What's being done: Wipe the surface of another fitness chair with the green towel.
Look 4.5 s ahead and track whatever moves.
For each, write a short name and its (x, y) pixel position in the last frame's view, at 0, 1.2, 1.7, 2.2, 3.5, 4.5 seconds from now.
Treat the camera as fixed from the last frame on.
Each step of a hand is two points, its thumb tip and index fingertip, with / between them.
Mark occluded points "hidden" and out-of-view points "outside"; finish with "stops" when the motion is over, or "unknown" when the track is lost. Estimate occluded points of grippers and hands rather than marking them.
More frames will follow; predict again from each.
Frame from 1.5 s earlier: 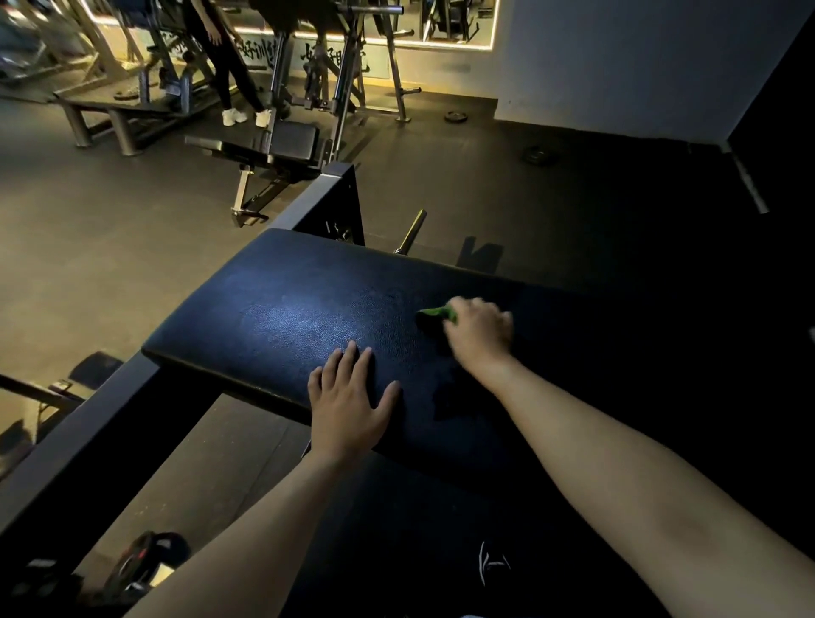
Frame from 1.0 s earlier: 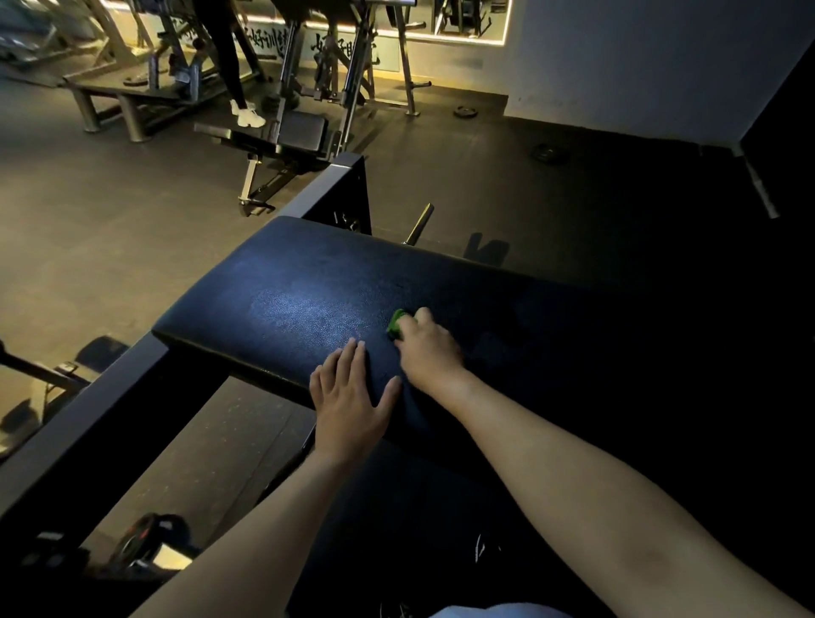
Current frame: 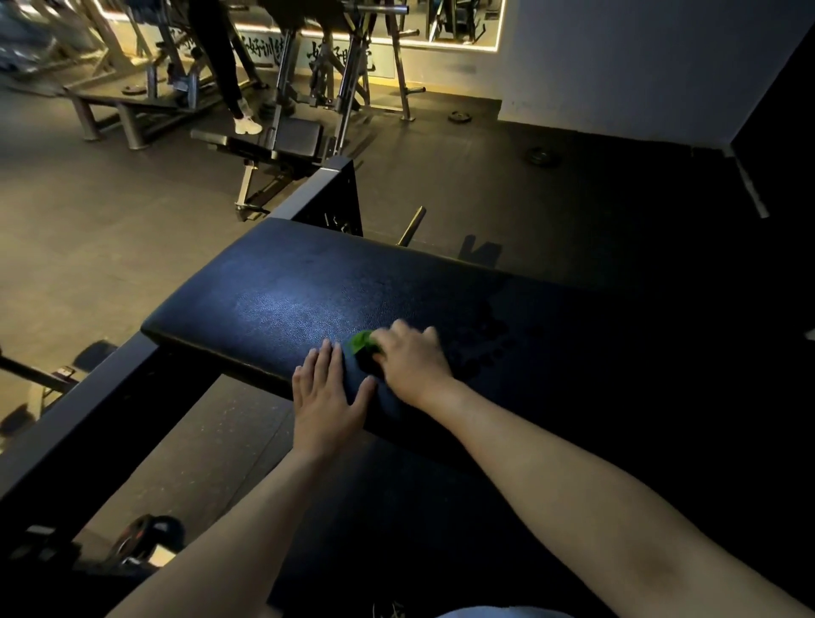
green and black towel: (363, 345) (374, 361) (346, 332) (327, 314) (263, 383) (258, 366)
left hand: (368, 380)/(333, 344) (383, 390)/(329, 370) (378, 390)/(298, 381) (377, 391)/(298, 379) (274, 394)/(253, 367) (272, 379)/(238, 353)
right hand: (377, 347)/(377, 336) (381, 363)/(381, 358) (352, 330)/(355, 325) (338, 311)/(333, 301) (339, 382)/(328, 373) (349, 376)/(329, 366)

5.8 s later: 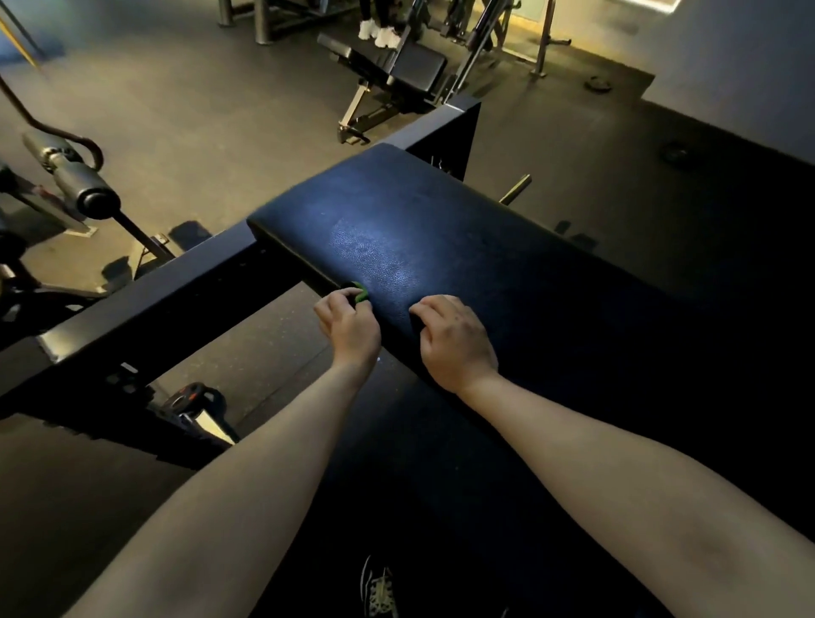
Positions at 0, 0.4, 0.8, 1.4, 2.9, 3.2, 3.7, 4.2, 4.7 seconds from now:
green and black towel: (359, 296) (408, 337) (386, 338) (452, 388) (438, 371) (484, 415) (456, 376) (517, 374) (530, 343)
left hand: (363, 300)/(360, 292) (412, 338)/(416, 336) (399, 341)/(391, 328) (457, 392)/(465, 389) (443, 379)/(444, 379) (486, 422)/(495, 424) (460, 382)/(460, 379) (541, 402)/(507, 356) (519, 410)/(443, 362)
right hand: (428, 329)/(415, 317) (435, 341)/(427, 334) (470, 365)/(456, 355) (480, 374)/(463, 367) (523, 390)/(509, 384) (536, 399)/(517, 392) (525, 391)/(512, 387) (511, 398)/(510, 366) (518, 362)/(531, 326)

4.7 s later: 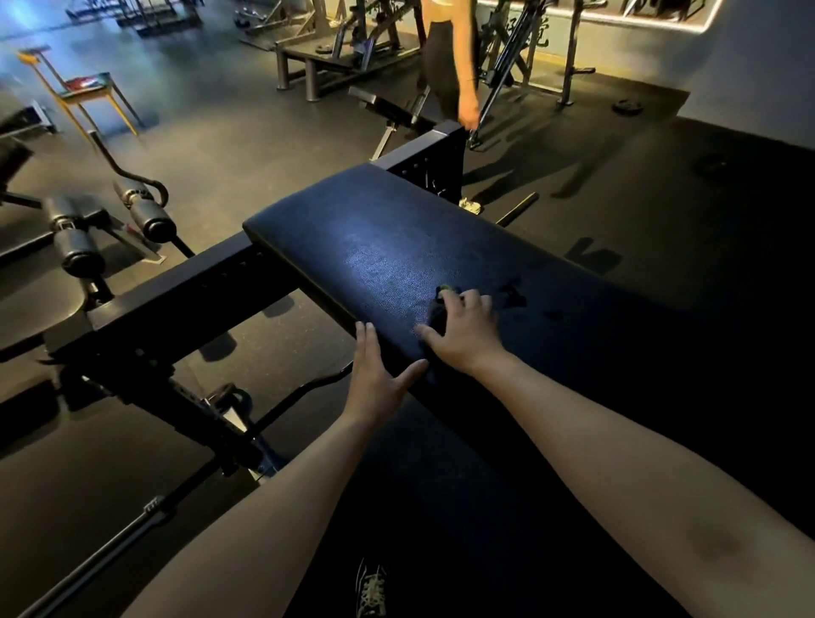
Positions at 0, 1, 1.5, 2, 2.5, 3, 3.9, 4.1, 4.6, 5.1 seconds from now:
green and black towel: (441, 308) (365, 357) (359, 311) (402, 310) (382, 327) (356, 352) (368, 353) (392, 369) (439, 319) (436, 299)
left hand: (424, 363)/(366, 324) (401, 382)/(355, 334) (392, 368)/(352, 315) (403, 371)/(353, 315) (408, 382)/(353, 329) (371, 340)/(351, 338) (384, 352)/(375, 354) (406, 371)/(397, 369) (422, 312)/(432, 306) (430, 300)/(423, 279)
right hand: (426, 323)/(445, 295) (371, 366)/(358, 349) (368, 328)/(358, 316) (414, 331)/(401, 318) (393, 347)/(380, 323) (443, 365)/(431, 357) (439, 365)/(430, 357) (438, 363)/(429, 354) (440, 329)/(423, 302) (457, 333)/(436, 301)

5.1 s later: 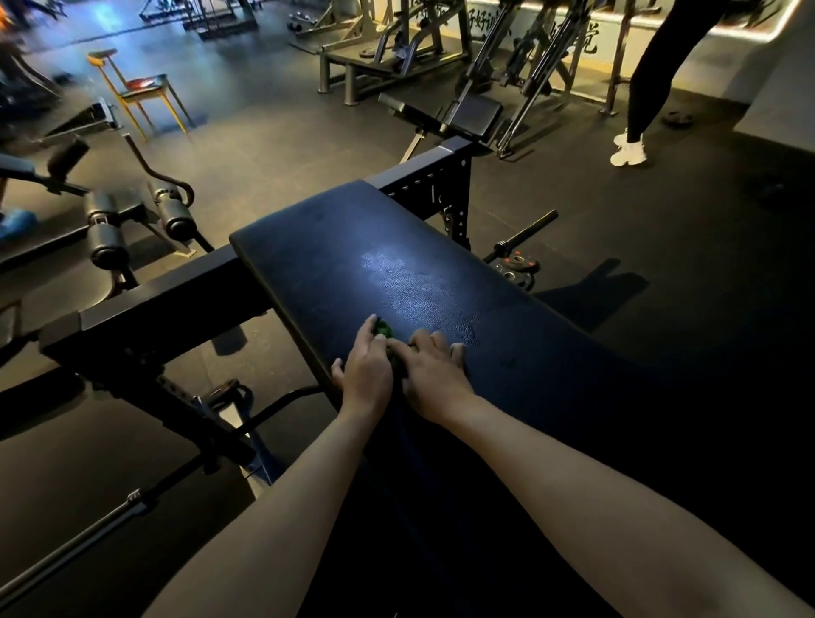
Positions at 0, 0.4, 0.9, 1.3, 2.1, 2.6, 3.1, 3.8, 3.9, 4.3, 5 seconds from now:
green and black towel: (385, 335) (453, 317) (459, 312) (467, 308) (516, 278) (507, 278) (488, 307) (497, 319) (506, 314) (500, 319) (456, 322)
left hand: (375, 336)/(374, 313) (427, 345)/(419, 307) (427, 348)/(408, 308) (449, 350)/(413, 308) (469, 337)/(449, 302) (470, 338)/(450, 298) (473, 340)/(459, 307) (474, 342)/(461, 313) (474, 343)/(461, 313) (476, 342)/(463, 313) (467, 344)/(447, 300)
right hand: (402, 372)/(386, 336) (467, 326)/(474, 282) (481, 321)/(458, 309) (475, 322)/(457, 310) (524, 289)/(512, 278) (513, 297)/(494, 282) (478, 326)/(469, 315) (479, 339)/(476, 327) (499, 329)/(488, 304) (502, 326)/(496, 315) (455, 320)/(456, 324)

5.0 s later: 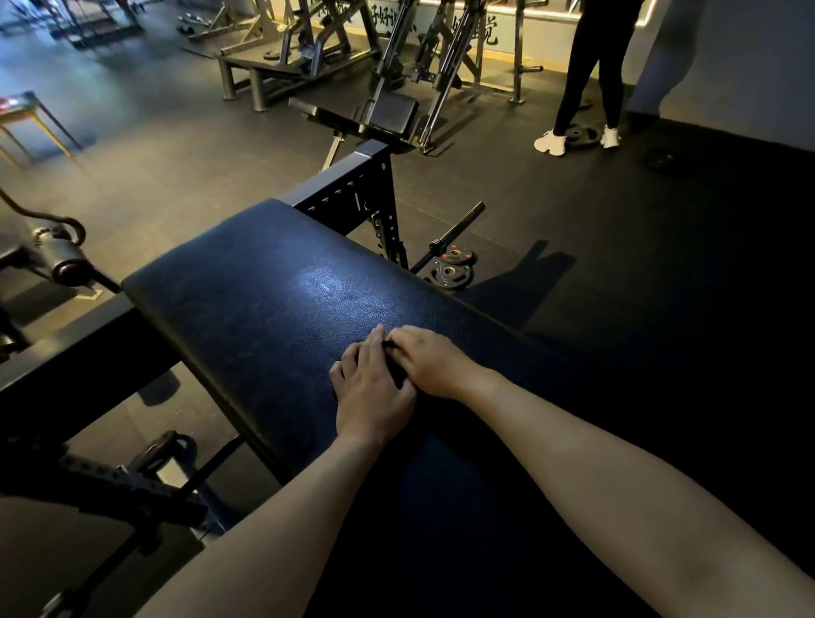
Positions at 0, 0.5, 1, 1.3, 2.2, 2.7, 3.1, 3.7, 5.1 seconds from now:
green and black towel: (391, 348) (467, 311) (394, 363) (445, 318) (370, 364) (370, 351) (292, 396) (256, 391) (353, 412)
left hand: (406, 373)/(378, 326) (413, 367)/(379, 324) (364, 411)/(321, 375) (359, 415)/(318, 381) (348, 440)/(315, 379) (333, 434)/(267, 389) (318, 448)/(265, 388) (291, 434)/(253, 409) (358, 482)/(283, 424)
right hand: (389, 347)/(392, 349) (452, 332)/(453, 299) (397, 380)/(380, 373) (455, 328)/(455, 302) (374, 369)/(367, 362) (381, 350)/(372, 336) (292, 398)/(287, 393) (257, 393)/(249, 389) (357, 425)/(337, 416)

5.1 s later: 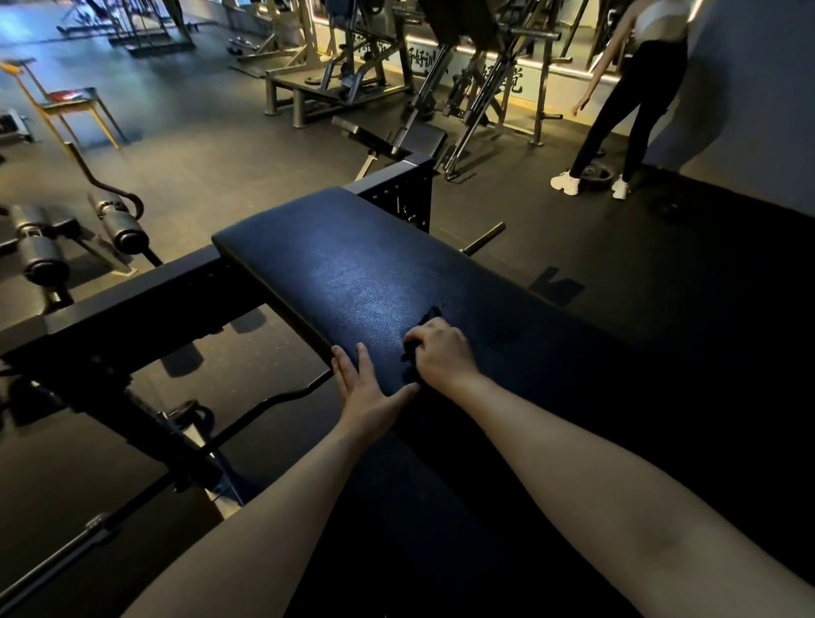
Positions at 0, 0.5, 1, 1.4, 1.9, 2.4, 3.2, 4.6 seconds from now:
green and black towel: (419, 336) (447, 328) (330, 388) (333, 357) (348, 330) (351, 345) (380, 380) (305, 349)
left hand: (421, 387)/(359, 344) (412, 391)/(350, 347) (373, 420)/(318, 367) (328, 378)/(327, 347) (351, 333)/(344, 330) (345, 350)/(346, 328) (389, 376)/(380, 380) (309, 342)/(309, 348)
right hand: (422, 345)/(404, 339) (461, 335)/(444, 322) (342, 387)/(322, 365) (371, 348)/(369, 332) (388, 357)/(380, 351) (393, 356)/(381, 358) (395, 377)/(388, 365) (343, 342)/(335, 337)

